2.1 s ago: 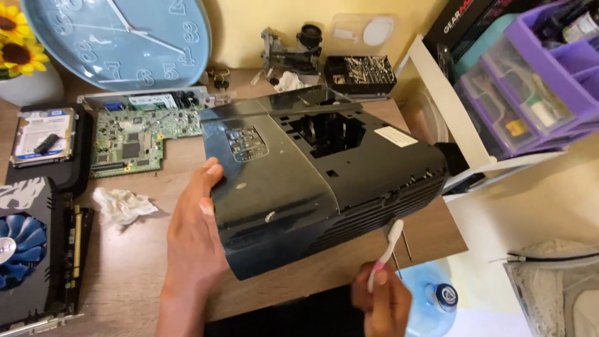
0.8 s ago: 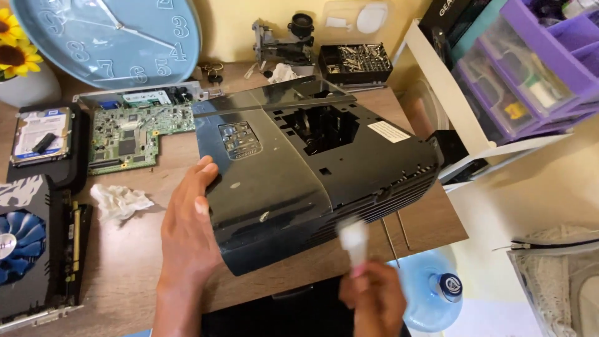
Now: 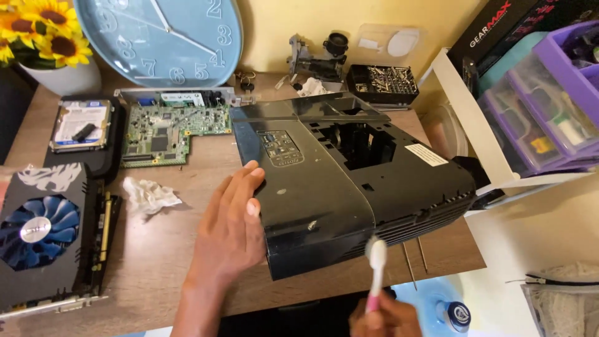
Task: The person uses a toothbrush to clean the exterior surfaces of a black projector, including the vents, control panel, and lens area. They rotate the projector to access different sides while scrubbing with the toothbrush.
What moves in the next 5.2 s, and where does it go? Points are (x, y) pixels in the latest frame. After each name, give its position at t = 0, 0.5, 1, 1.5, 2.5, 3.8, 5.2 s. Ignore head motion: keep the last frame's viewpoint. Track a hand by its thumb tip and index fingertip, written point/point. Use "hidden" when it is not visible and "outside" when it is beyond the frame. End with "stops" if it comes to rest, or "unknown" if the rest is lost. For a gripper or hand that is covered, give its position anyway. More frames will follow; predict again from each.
white and pink toothbrush: (375, 283) (374, 279) (384, 277) (419, 265) (412, 268) (364, 281) (394, 273)
left hand: (249, 215)/(254, 183) (246, 204)/(254, 169) (242, 197)/(259, 173) (246, 199)/(259, 174) (248, 204)/(258, 171) (250, 208)/(258, 175) (248, 199)/(260, 172)
right hand: (379, 292)/(382, 319) (376, 299)/(375, 304) (392, 291)/(389, 314) (417, 290)/(419, 277) (409, 295)/(411, 281) (368, 296)/(369, 301) (376, 294)/(357, 288)

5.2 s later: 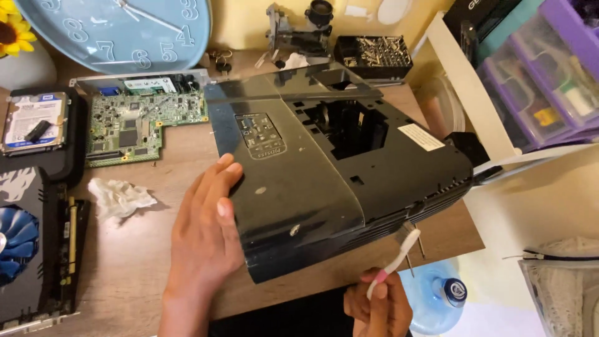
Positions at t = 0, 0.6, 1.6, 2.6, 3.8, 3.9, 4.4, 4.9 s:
black projector: (329, 168) (338, 142) (328, 144) (321, 148) (323, 153) (325, 154) (310, 188) (327, 199)
white and pink toothbrush: (393, 265) (347, 228) (303, 232) (419, 202) (392, 223) (401, 222) (424, 266) (451, 210)
left hand: (222, 204)/(238, 168) (243, 168)/(193, 118) (240, 170)/(174, 112) (207, 146)/(192, 100) (235, 174)/(191, 122) (211, 166)/(206, 131) (199, 225)/(220, 191) (293, 279)/(298, 284)
right hand: (375, 289)/(354, 282) (344, 253)/(330, 255) (305, 255)/(290, 260) (400, 221)/(379, 227) (388, 247)/(369, 248) (383, 255)/(364, 256) (402, 287)/(383, 283) (450, 242)/(426, 223)

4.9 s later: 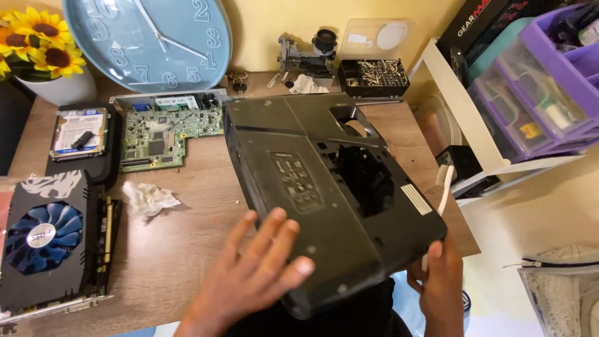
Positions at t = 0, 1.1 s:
black projector: (329, 198) (346, 193)
white and pink toothbrush: (440, 211) (467, 288)
left hand: (300, 264)/(304, 261) (422, 242)/(473, 226)
right hand: (438, 238)/(420, 224) (399, 277)/(491, 217)

